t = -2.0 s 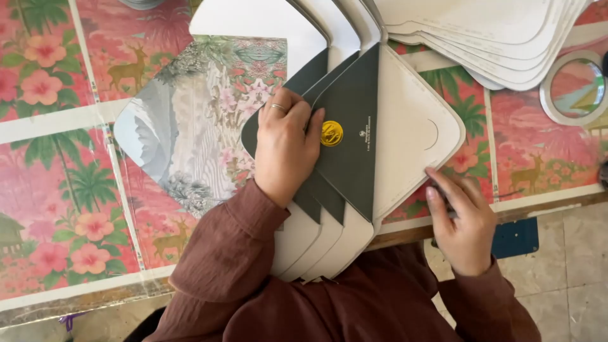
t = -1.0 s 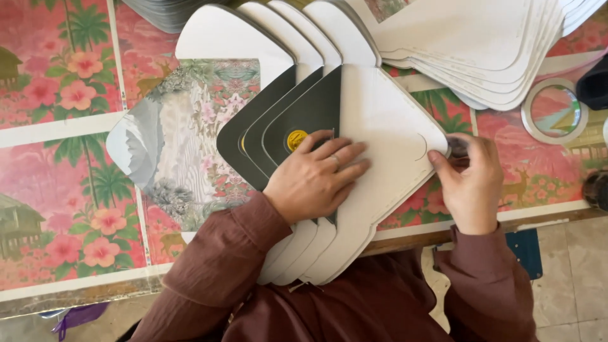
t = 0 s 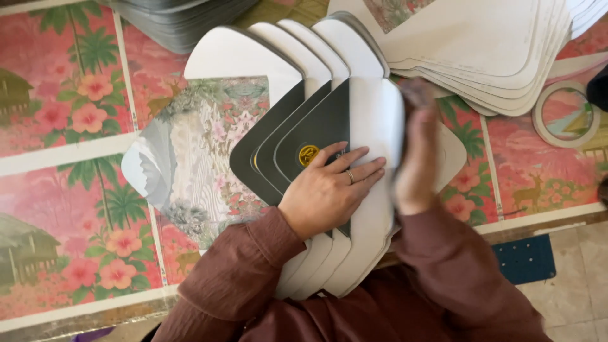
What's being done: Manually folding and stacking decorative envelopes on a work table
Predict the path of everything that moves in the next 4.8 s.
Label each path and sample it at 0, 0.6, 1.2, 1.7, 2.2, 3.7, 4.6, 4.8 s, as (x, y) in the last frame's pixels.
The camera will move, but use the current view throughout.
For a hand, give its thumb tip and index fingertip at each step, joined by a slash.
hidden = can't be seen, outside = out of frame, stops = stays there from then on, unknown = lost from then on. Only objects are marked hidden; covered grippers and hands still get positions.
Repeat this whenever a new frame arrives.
stack of dark green and white envelopes: (295, 157) (294, 148) (290, 145) (294, 154) (302, 168) (278, 156) (276, 153) (275, 150)
left hand: (367, 187)/(380, 173) (337, 133)/(316, 147) (330, 126)/(316, 142) (330, 132)/(318, 145) (334, 141)/(317, 156) (367, 182)/(363, 183) (340, 126)/(319, 145) (336, 123)/(322, 141)
right hand: (419, 108)/(402, 81) (414, 76)/(400, 85) (367, 136)/(363, 140) (364, 216)/(370, 225) (368, 277)/(380, 276) (402, 113)/(405, 82) (382, 109)/(379, 110) (381, 151)/(368, 144)

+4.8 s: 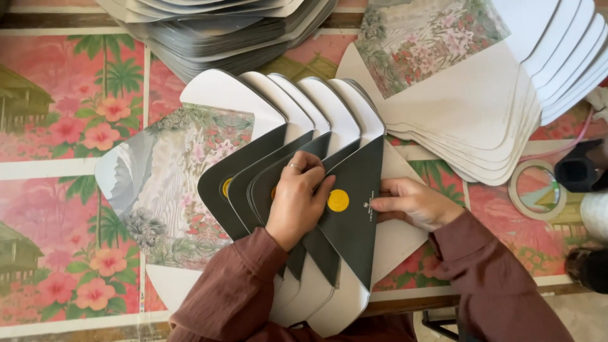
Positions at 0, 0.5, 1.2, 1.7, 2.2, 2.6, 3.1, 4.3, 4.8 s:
stack of dark green and white envelopes: (274, 192) (272, 200) (267, 205) (265, 199) (259, 199) (252, 194) (244, 186) (265, 198) (254, 197)
left hand: (333, 176)/(318, 190) (334, 182)/(318, 193) (367, 239)/(360, 243) (362, 236)/(377, 229) (343, 195)/(335, 198) (333, 184)/(308, 197) (331, 178)/(316, 189) (383, 243)/(386, 239) (373, 244)/(391, 230)
right hand: (370, 205)/(360, 197) (359, 266)/(355, 266) (420, 210)/(436, 192) (471, 198)/(463, 181) (368, 191)/(376, 169) (398, 138)/(391, 139) (365, 196)/(360, 190) (411, 210)/(442, 192) (438, 203)/(439, 199)

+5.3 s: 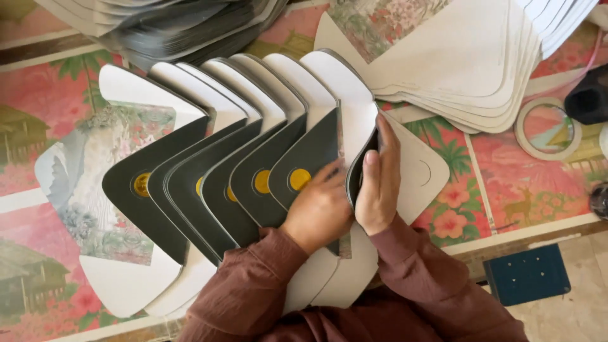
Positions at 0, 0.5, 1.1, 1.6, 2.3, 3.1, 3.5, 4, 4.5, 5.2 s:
stack of dark green and white envelopes: (242, 181) (232, 186) (231, 183) (232, 182) (237, 185) (233, 187) (230, 186) (224, 188) (225, 185) (228, 190)
left hand: (357, 197)/(361, 192) (332, 162)/(306, 179) (330, 159)/(316, 170) (331, 161)/(320, 169) (368, 204)/(376, 203) (356, 202)/(374, 194) (337, 180)/(343, 179) (329, 161)/(309, 176) (325, 161)/(315, 174) (327, 163)/(316, 174)
right hand: (374, 151)/(382, 118) (394, 98)/(387, 103) (360, 176)/(360, 177) (359, 223)/(352, 223) (409, 167)/(427, 148) (428, 150)/(417, 134) (365, 161)/(371, 136) (382, 111)/(368, 113) (366, 168)/(358, 164) (363, 238)/(362, 241)

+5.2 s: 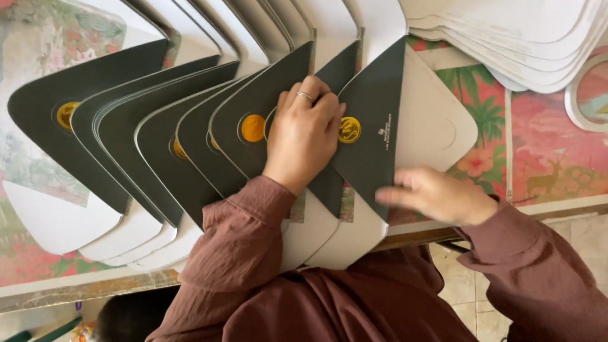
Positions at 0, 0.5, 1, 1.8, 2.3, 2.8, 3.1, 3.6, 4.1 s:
stack of dark green and white envelopes: (214, 128) (225, 131) (232, 124) (222, 125) (221, 125) (226, 119) (223, 121) (226, 125) (228, 126)
left hand: (342, 105)/(326, 118) (389, 163)/(400, 159) (393, 170)/(417, 150) (369, 108)/(336, 113) (356, 97)/(328, 120) (356, 101)/(338, 117) (355, 100)/(340, 116) (358, 104)/(339, 118) (360, 155)/(369, 151)
right hand: (372, 200)/(369, 201) (443, 129)/(480, 103) (463, 119)/(474, 106) (384, 104)/(391, 63) (406, 68)/(396, 62) (393, 108)/(385, 106) (385, 142)/(383, 143) (383, 197)/(378, 196) (460, 114)/(474, 100)

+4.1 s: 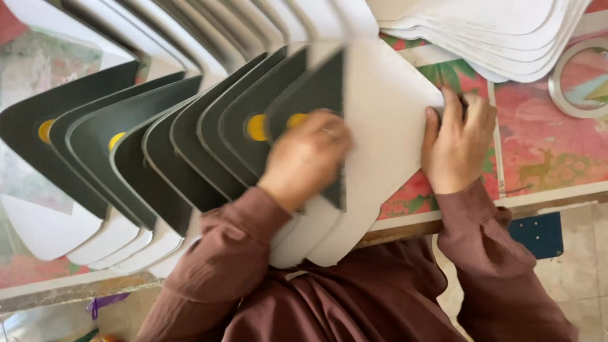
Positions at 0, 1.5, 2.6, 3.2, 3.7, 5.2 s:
left hand: (335, 153)/(343, 148) (333, 102)/(322, 112) (335, 102)/(322, 117) (342, 132)/(356, 130) (370, 160)/(371, 140) (336, 102)/(324, 110)
right hand: (433, 106)/(445, 91) (376, 64)/(369, 64) (371, 177)/(364, 178) (447, 110)/(456, 103) (443, 108)/(450, 89) (359, 107)/(365, 108)

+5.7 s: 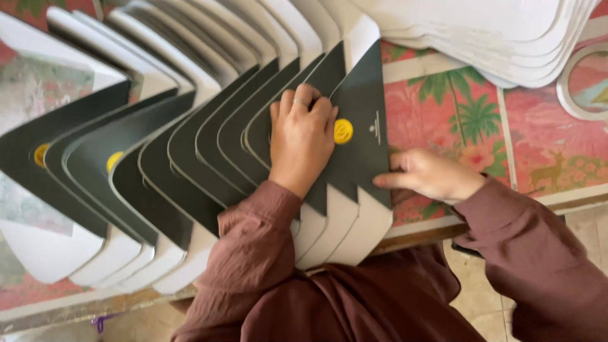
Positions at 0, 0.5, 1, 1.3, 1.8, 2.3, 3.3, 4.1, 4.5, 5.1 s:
stack of dark green and white envelopes: (199, 143) (194, 150) (215, 182) (246, 183) (265, 138) (276, 48) (298, 167) (290, 163) (285, 164) (282, 159)
left hand: (334, 109)/(322, 120) (152, 152)/(137, 142) (264, 213)/(284, 160) (299, 218)/(301, 167) (75, 121)/(57, 87) (161, 254)/(165, 248) (240, 269)/(214, 253) (379, 210)/(394, 179) (362, 195)/(371, 181) (343, 146)/(318, 165)
right hand: (368, 185)/(377, 188) (432, 168)/(417, 163) (295, 227)/(339, 147) (331, 173)/(373, 131) (436, 199)/(477, 89) (475, 163)/(471, 109) (397, 122)/(437, 131) (448, 137)/(451, 129) (394, 123)/(392, 92) (386, 108)/(372, 97)

